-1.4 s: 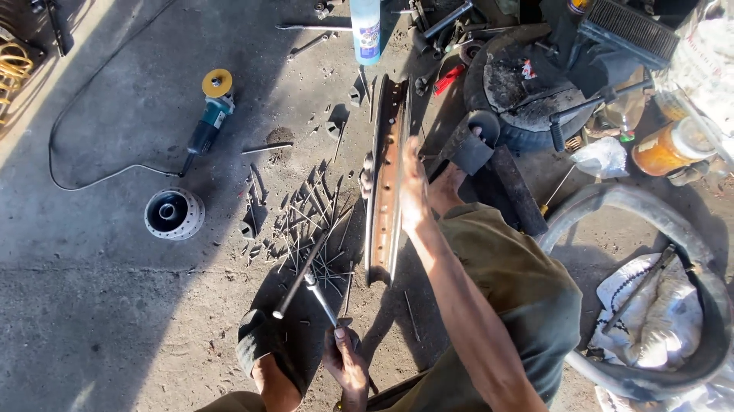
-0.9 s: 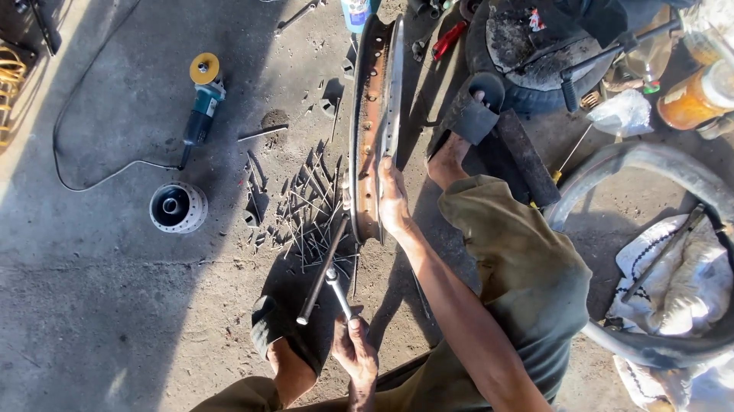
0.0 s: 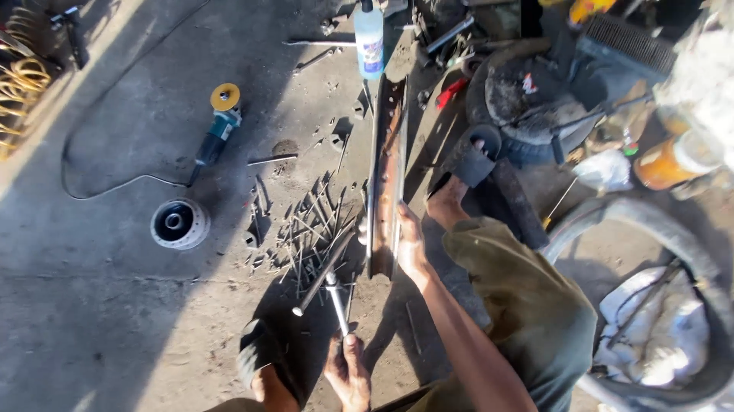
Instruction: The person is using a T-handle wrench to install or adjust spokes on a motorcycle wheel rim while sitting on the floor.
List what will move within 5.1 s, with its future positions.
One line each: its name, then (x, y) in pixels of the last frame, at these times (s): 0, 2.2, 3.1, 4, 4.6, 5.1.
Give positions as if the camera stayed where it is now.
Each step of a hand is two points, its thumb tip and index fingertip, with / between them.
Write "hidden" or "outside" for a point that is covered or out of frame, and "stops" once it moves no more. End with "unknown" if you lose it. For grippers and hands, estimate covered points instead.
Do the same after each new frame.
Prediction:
rusty metal motorcycle wheel rim: (388, 177) (398, 165) (405, 174) (404, 167) (401, 164) (396, 163)
metal T-handle wrench: (337, 302) (347, 258) (370, 213) (373, 209) (352, 228) (351, 236)
left hand: (349, 337)/(358, 342) (360, 296)/(348, 282) (370, 270)/(365, 255) (371, 264)/(369, 252) (365, 275)/(361, 260) (364, 274)/(362, 263)
right hand: (401, 212)/(377, 204) (396, 183)/(393, 165) (408, 177)/(397, 163) stops

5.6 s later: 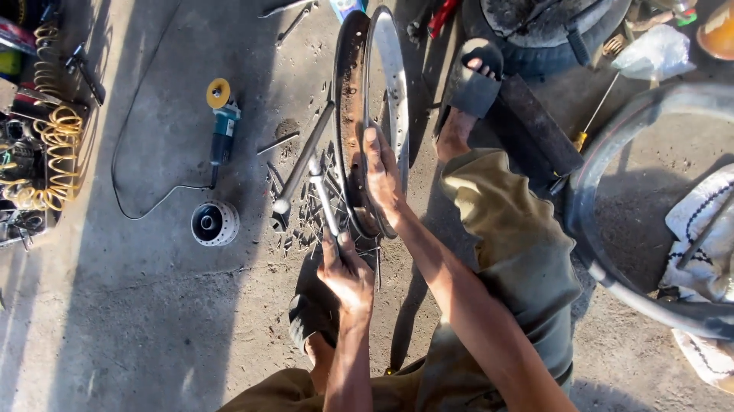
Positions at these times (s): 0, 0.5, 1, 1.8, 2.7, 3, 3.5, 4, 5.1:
metal T-handle wrench: (323, 197) (322, 191) (319, 175) (329, 158) (323, 153) (322, 134) (321, 143) (318, 138) (313, 151)
left hand: (346, 230)/(341, 219) (343, 229)/(345, 221) (341, 224)/(341, 214) (344, 214)/(341, 203) (340, 206)/(336, 195) (340, 191)/(343, 192) (339, 204)/(339, 200) (335, 194)/(338, 196) (333, 204)/(336, 203)
right hand: (377, 136)/(368, 117) (381, 147)/(369, 118) (395, 157)/(379, 114) (371, 144)/(362, 118) (373, 142)/(360, 118) (367, 142)/(357, 118) (361, 151)/(353, 132) (375, 165)/(357, 131) (361, 151)/(350, 133)

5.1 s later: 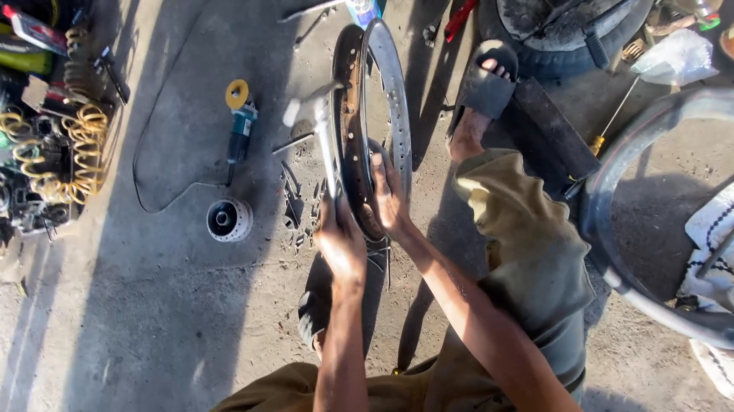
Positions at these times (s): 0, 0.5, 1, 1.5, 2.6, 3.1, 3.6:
rusty metal motorcycle wheel rim: (370, 128) (367, 126) (365, 130) (368, 129) (343, 94) (333, 46) (349, 65)
metal T-handle wrench: (327, 151) (329, 153) (330, 157) (327, 151) (333, 276) stops
left hand: (345, 203)/(348, 202) (345, 212)/(348, 209) (347, 213)/(347, 205) (346, 205)/(348, 203) (345, 291)/(359, 295) (347, 292)/(358, 286) (350, 287)/(355, 283)
right hand: (373, 152)/(363, 134) (351, 152)/(347, 132) (365, 172)/(356, 144) (364, 158)/(358, 137) (346, 197)/(349, 191) (333, 223)/(332, 217) (345, 221)/(346, 211)

